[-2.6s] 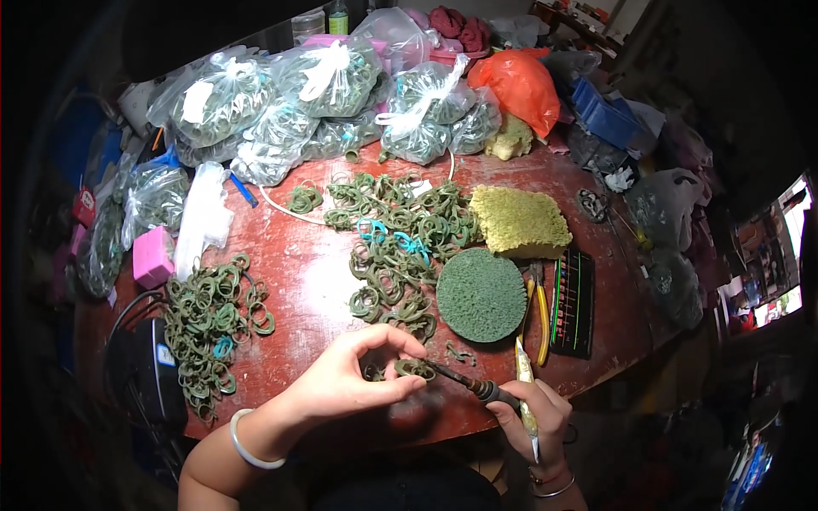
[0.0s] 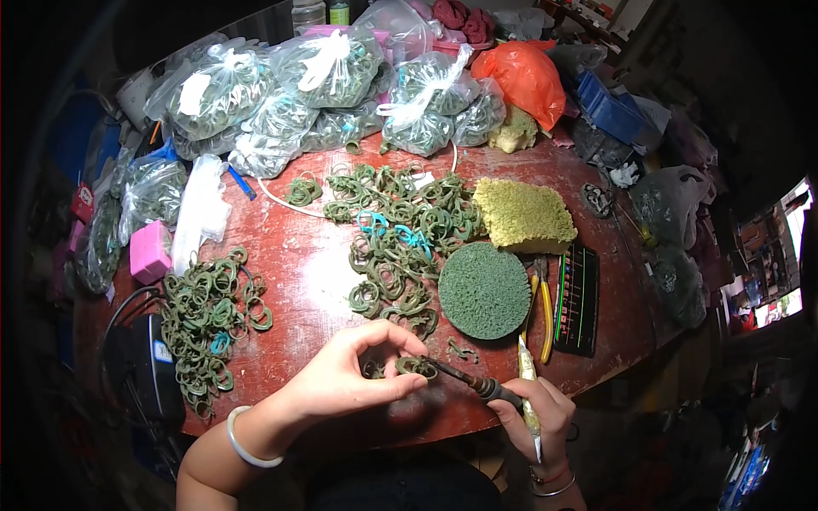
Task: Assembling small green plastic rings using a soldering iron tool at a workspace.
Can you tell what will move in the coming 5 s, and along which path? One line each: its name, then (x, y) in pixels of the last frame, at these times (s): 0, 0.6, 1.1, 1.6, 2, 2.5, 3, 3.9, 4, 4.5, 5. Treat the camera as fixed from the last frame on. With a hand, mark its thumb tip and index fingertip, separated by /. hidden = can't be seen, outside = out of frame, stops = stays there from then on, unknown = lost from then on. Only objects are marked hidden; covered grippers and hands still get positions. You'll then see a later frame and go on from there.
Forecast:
soldering iron: (486, 387) (510, 378) (506, 337) (485, 390) (473, 389) (473, 387) (480, 379) (519, 376) (536, 372) (534, 369) (448, 345)
craft knife with yellow wrapped handle: (529, 393) (545, 389) (541, 368) (527, 398) (518, 399) (518, 398) (522, 393) (501, 373) (509, 367) (507, 363) (484, 366)
small cluster of green plastic rings: (412, 368) (414, 367) (406, 363) (404, 363) (403, 364) (403, 365) (408, 364) (409, 362) (412, 361) (410, 345) (408, 350)
left hand: (421, 388)/(421, 357) (423, 386)/(422, 356) (413, 382)/(411, 352) (416, 381)/(416, 351) (420, 383)/(417, 353) (421, 384)/(417, 356) (416, 386)/(420, 353) (414, 378)/(422, 347) (416, 379)/(423, 347) (410, 352)/(421, 330) (412, 371)/(418, 325)
right hand: (491, 401)/(509, 391) (512, 387)/(530, 377) (512, 363)/(528, 345) (491, 402)/(507, 387) (480, 404)/(497, 387) (481, 404)/(497, 386) (483, 398)/(501, 382) (474, 378)/(472, 359) (487, 372)/(486, 352) (486, 368)/(489, 348) (438, 367)/(458, 336)

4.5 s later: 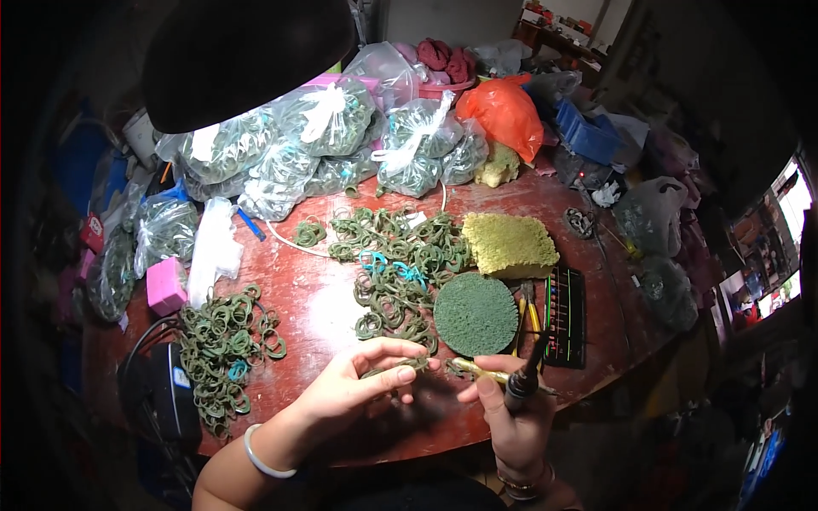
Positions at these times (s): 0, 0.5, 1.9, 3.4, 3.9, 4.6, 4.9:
soldering iron: (523, 381) (445, 364) (511, 385) (542, 355) (543, 361) (540, 398) (519, 388)
craft knife with yellow wrapped handle: (498, 377) (478, 380) (498, 383) (497, 380) (494, 383) (526, 386) (539, 396)
small cluster of green plastic rings: (412, 367) (409, 370) (414, 382) (431, 396) (431, 398) (420, 381) (418, 381)
left hand: (411, 372)/(420, 353) (414, 388)/(417, 348) (421, 396)/(422, 377) (417, 398)/(431, 390) (419, 401)/(426, 393) (416, 393)/(425, 364) (415, 391)/(425, 366)
right hand: (480, 383)/(482, 365) (437, 384)/(453, 355) (470, 392)/(477, 375) (496, 378)/(485, 373) (491, 382)/(483, 376) (502, 384)/(510, 370) (499, 392)/(513, 375)

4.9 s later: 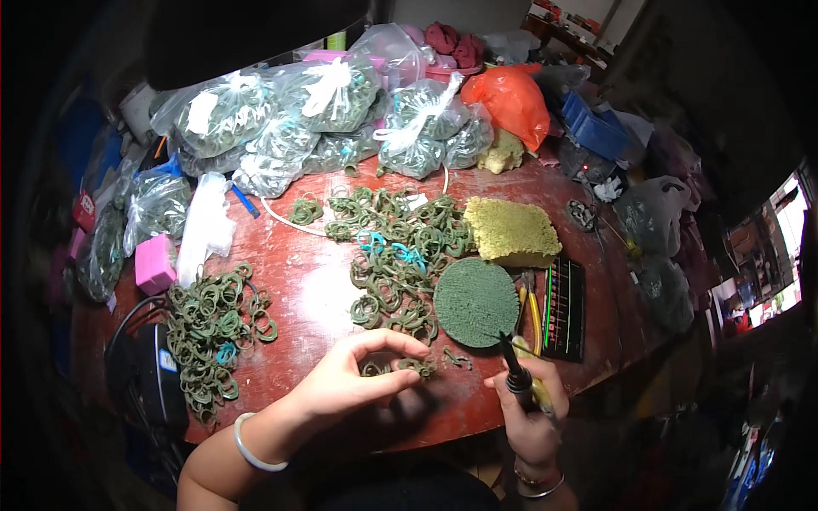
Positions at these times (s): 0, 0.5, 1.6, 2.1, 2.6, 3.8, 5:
soldering iron: (518, 378) (401, 286) (476, 320) (328, 439) (418, 383) (399, 295) (440, 287)
craft knife with yellow wrapped handle: (538, 387) (449, 310) (444, 366) (449, 372) (454, 379) (464, 328) (481, 337)
small cluster of green plastic rings: (414, 368) (380, 375) (390, 332) (393, 338) (385, 330) (395, 339) (418, 342)
left hand: (412, 379)/(422, 353) (416, 374)/(404, 383) (380, 337)/(381, 325) (372, 342)/(379, 331) (373, 336)/(376, 325) (391, 354)/(378, 345) (407, 359)/(401, 350)
right hand: (497, 382)/(512, 364) (438, 319)/(438, 292) (452, 409)/(420, 396) outside (436, 441)/(413, 436) (419, 341)/(439, 315) (435, 338)/(453, 310)

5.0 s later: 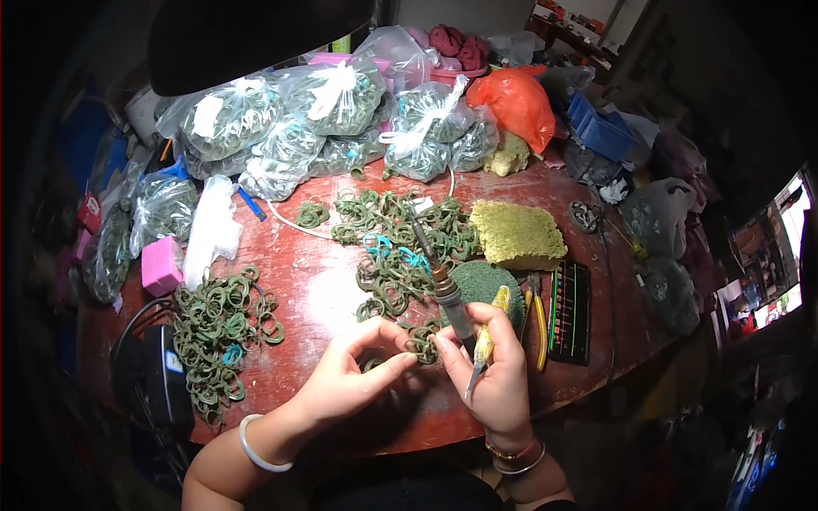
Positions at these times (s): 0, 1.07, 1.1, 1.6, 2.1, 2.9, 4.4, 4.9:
soldering iron: (446, 290) (499, 348) (493, 347) (568, 351) (527, 358) (544, 340) (550, 302) (485, 382)
craft knife with yellow wrapped handle: (486, 340) (482, 365) (480, 366) (510, 361) (483, 377) (508, 357) (570, 334) (521, 398)
small cluster of green plastic rings: (423, 345) (416, 349) (414, 349) (414, 364) (415, 363) (419, 361) (427, 352) (427, 353)
left hand: (412, 361)/(406, 353) (406, 357)/(405, 333) (407, 359)/(406, 334) (421, 383)/(424, 356) (416, 380)/(420, 358) (417, 379)/(419, 360) (414, 366)/(416, 342) (415, 368)/(421, 342)
right hand: (441, 341)/(459, 313) (464, 371)/(455, 358) (458, 370)/(449, 357) (497, 361)/(496, 356) (469, 385)/(468, 366) (484, 368)/(481, 353) (555, 325)/(568, 310) (485, 402)/(504, 388)

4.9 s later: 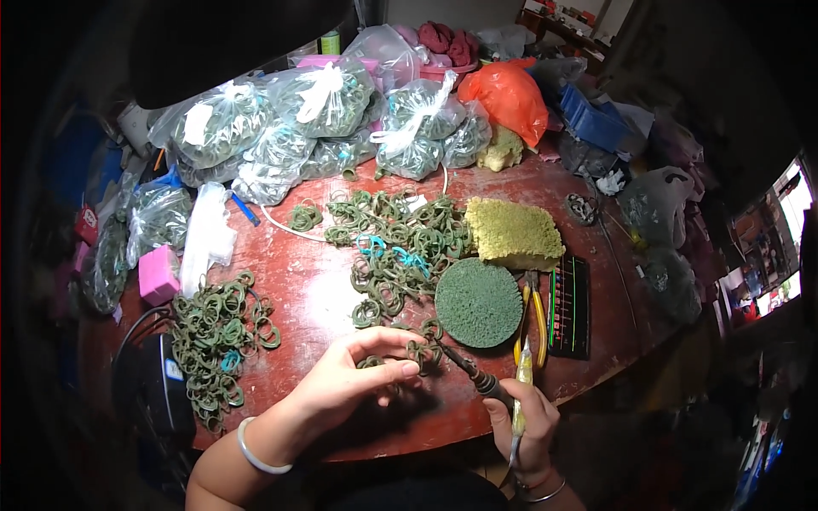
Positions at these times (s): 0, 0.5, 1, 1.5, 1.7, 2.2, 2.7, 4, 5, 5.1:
soldering iron: (484, 381) (476, 380) (477, 380) (537, 318) (543, 301) (476, 380) (495, 371) (491, 381) (517, 371) (514, 375)
craft knife with yellow wrapped handle: (521, 396) (517, 396) (516, 396) (561, 353) (570, 345) (517, 396) (532, 386) (482, 384) (503, 375) (503, 378)
left hand: (411, 369)/(418, 342) (411, 369)/(415, 346) (411, 369)/(415, 345) (412, 370)/(414, 347) (411, 370)/(414, 345) (410, 367)/(413, 345) (412, 369)/(413, 343) (428, 380)/(424, 354) (422, 380)/(421, 351) (420, 379)/(420, 352)
right hand: (485, 401)/(504, 386) (480, 398)/(497, 385) (480, 398)/(496, 385) (534, 345)/(551, 327) (546, 336)/(562, 320) (484, 399)/(500, 386) (492, 391)/(514, 369) (449, 387)/(453, 363) (474, 378)/(477, 357) (473, 380)/(474, 358)

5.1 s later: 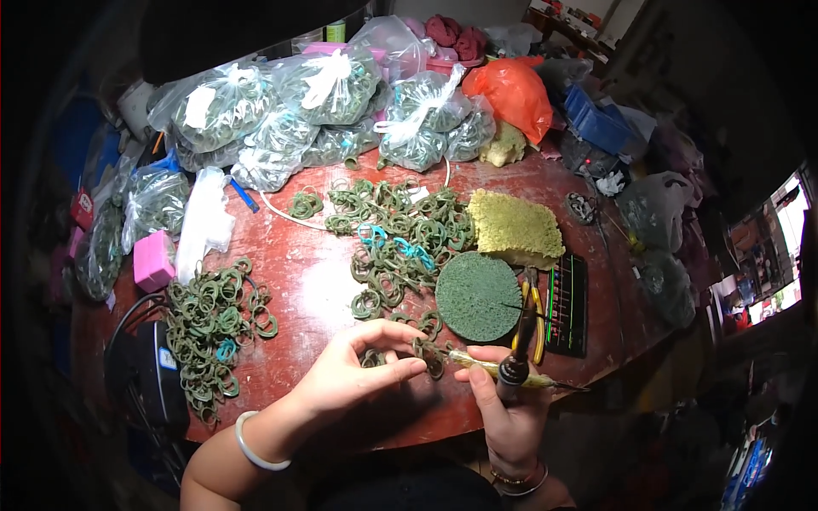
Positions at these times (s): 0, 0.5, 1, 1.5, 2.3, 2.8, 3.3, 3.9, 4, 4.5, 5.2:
soldering iron: (514, 368) (553, 360) (551, 298) (536, 380) (497, 366) (486, 364) (472, 361) (486, 329) (488, 330) (521, 351) (528, 338)
craft knife with yellow wrapped handle: (504, 370) (551, 365) (574, 347) (504, 376) (486, 367) (484, 361) (487, 360) (474, 345) (481, 343) (512, 350) (502, 354)
small cluster of green plastic rings: (429, 354) (426, 350) (414, 335) (415, 345) (418, 345) (418, 347) (418, 347) (411, 348) (416, 348) (417, 345) (437, 360)
left hand: (421, 370)/(420, 343) (414, 359)/(414, 336) (400, 348)/(406, 323) (407, 352)/(423, 326) (414, 353)/(424, 328) (414, 355)/(426, 327) (413, 352)/(428, 322) (410, 354)/(427, 327) (410, 352)/(427, 325) (407, 348)/(422, 321) (422, 360)/(442, 344)
right hand: (473, 372)/(475, 350) (520, 360)/(525, 342) (547, 337)/(565, 319) (478, 388)/(480, 355) (457, 375)/(452, 356) (452, 368)/(451, 351) (452, 370)/(448, 354) (450, 360)/(440, 346) (452, 359)/(442, 346) (471, 365)/(478, 351) (478, 355)/(491, 357)

